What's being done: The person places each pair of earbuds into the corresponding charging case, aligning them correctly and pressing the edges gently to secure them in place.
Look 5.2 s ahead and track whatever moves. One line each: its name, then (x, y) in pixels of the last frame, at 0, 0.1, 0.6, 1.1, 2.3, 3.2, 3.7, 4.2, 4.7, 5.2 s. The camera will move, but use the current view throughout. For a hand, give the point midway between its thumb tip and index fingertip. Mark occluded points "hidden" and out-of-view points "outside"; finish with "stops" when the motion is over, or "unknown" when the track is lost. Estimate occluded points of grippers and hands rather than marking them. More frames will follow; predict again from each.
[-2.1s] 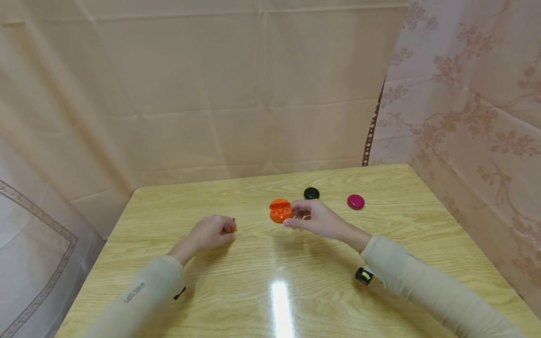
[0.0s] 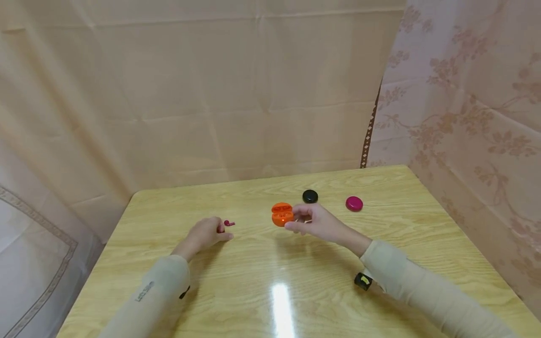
orange earbud: (220, 231) (220, 230) (219, 229) (219, 228) hidden (253, 225) (254, 222) (258, 219) (264, 216) (266, 215)
left hand: (227, 235) (228, 235) (227, 233) (227, 232) (237, 228) (258, 228) (259, 225) (262, 223) (268, 219) (270, 219)

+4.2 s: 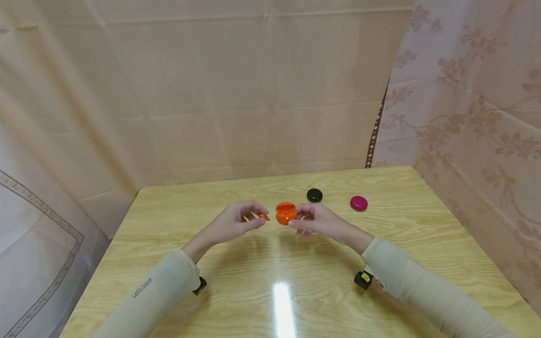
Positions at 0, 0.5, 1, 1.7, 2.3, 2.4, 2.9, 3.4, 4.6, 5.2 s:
orange earbud: (264, 216) (270, 212) (272, 212) stops
left hand: (267, 220) (274, 216) stops

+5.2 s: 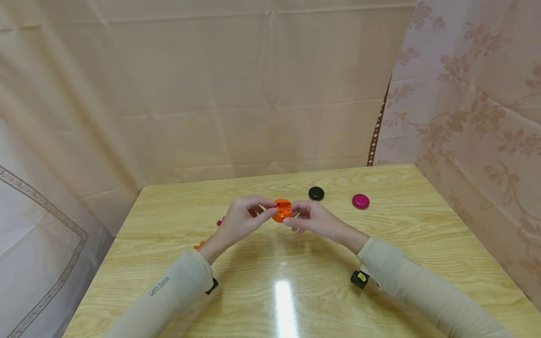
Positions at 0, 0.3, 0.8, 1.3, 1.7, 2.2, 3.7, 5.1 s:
orange earbud: (199, 246) (199, 246) (199, 246) (199, 246) (199, 246) (199, 246) (206, 236) (205, 237)
left hand: (278, 211) (275, 211) (264, 209) (242, 214) (219, 237) (209, 243) stops

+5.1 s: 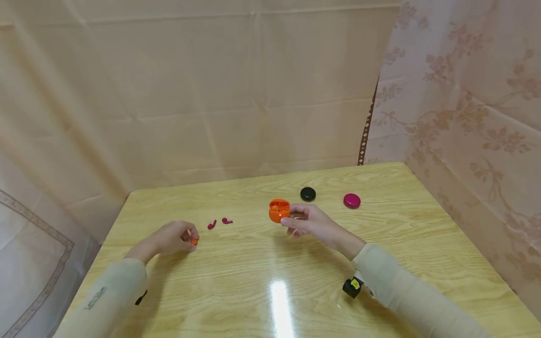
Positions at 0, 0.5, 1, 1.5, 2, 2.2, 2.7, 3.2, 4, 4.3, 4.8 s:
orange earbud: (194, 242) (194, 239) (198, 235) (203, 230) (204, 226) (206, 226) (209, 224) (209, 224) (224, 215) (237, 216) (253, 215)
left hand: (197, 245) (197, 241) (200, 237) (205, 234) (207, 229) (209, 230) (213, 228) (211, 228) (228, 218) (240, 218) (258, 218)

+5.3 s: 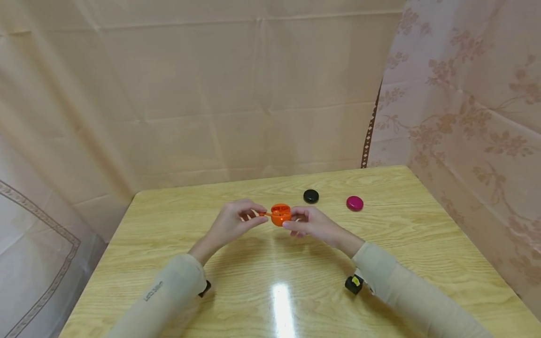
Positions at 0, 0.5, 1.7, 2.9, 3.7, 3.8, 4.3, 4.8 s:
left hand: (267, 218) (270, 217) (277, 212) stops

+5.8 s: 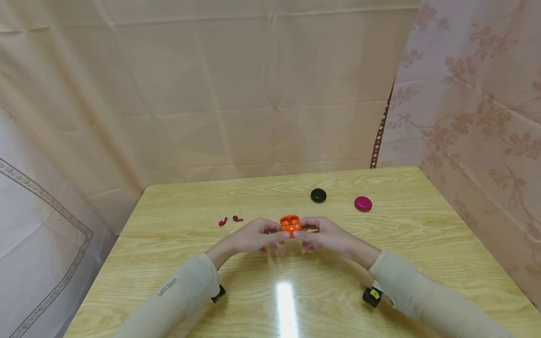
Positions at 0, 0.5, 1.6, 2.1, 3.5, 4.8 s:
orange charging case: (290, 226) (292, 227) (302, 232) (310, 231) (333, 208) (333, 203)
left hand: (287, 238) (288, 239) (297, 242) (306, 242) (329, 218) (325, 206)
right hand: (294, 232) (298, 224) (302, 224) (310, 223) (335, 205) (336, 200)

